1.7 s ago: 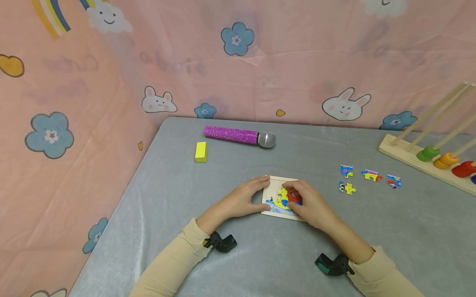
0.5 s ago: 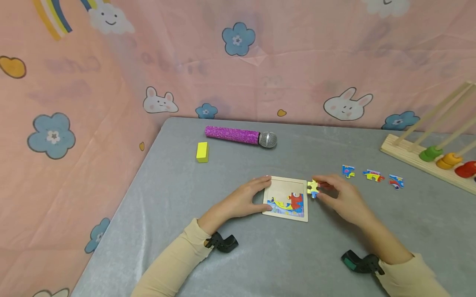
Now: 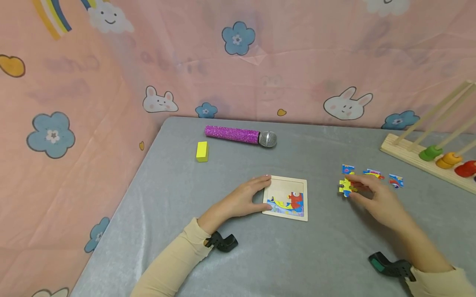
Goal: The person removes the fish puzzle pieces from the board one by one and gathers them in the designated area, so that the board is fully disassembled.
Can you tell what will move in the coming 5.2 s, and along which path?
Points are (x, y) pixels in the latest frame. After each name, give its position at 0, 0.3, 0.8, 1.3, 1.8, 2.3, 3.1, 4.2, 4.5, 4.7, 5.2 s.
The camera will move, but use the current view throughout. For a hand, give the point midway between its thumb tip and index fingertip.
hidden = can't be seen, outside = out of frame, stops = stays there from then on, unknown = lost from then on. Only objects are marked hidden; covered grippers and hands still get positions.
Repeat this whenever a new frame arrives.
yellow fish-body puzzle piece: (346, 187) (367, 189) (374, 193) stops
right hand: (352, 185) (374, 186) (382, 190) (380, 191) (380, 190) (381, 188) (336, 194) (299, 199) stops

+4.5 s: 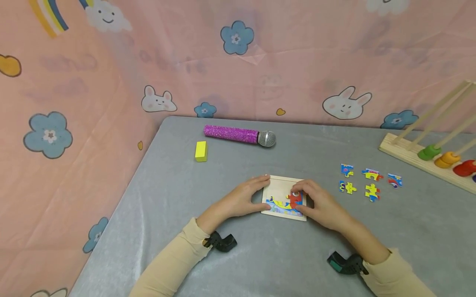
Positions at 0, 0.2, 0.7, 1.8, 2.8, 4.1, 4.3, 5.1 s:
red fish-tail puzzle piece: (295, 198) (294, 198) (295, 197) (310, 190) (396, 197) stops
right hand: (298, 199) (298, 199) (299, 199) (313, 189) (396, 194) (398, 191) (389, 189) (291, 196)

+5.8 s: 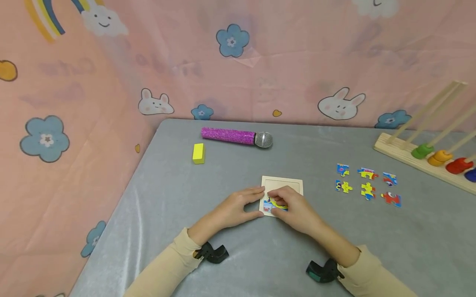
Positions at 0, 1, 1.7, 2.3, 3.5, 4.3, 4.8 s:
blue corner puzzle piece with pink spot: (269, 205) (269, 205) (269, 205) (270, 201) (343, 200) stops
right hand: (276, 202) (277, 204) (276, 202) (277, 199) (346, 198) (347, 201) (339, 199)

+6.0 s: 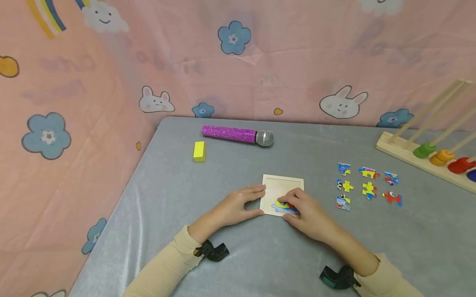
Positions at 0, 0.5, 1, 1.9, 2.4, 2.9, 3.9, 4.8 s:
yellow and blue edge puzzle piece: (282, 207) (282, 206) (282, 207) (296, 200) (335, 204) (369, 207) stops
right hand: (286, 208) (287, 208) (286, 207) (302, 200) (338, 204) (372, 206) (376, 208) (357, 203)

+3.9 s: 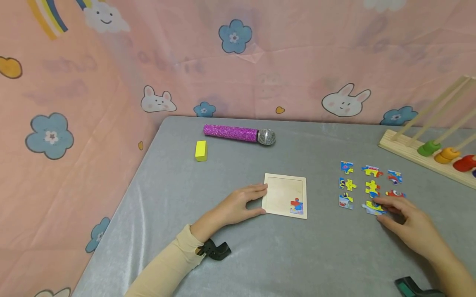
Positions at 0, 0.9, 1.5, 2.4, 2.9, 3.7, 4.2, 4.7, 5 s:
red and blue corner puzzle piece: (297, 206) (297, 206) (297, 206) (297, 206) (297, 206) (297, 205) (298, 205) (309, 200) (333, 200)
right hand: (379, 206) (360, 201) (312, 200) (302, 206) (303, 206) (302, 205) (302, 204) (315, 199) (337, 199)

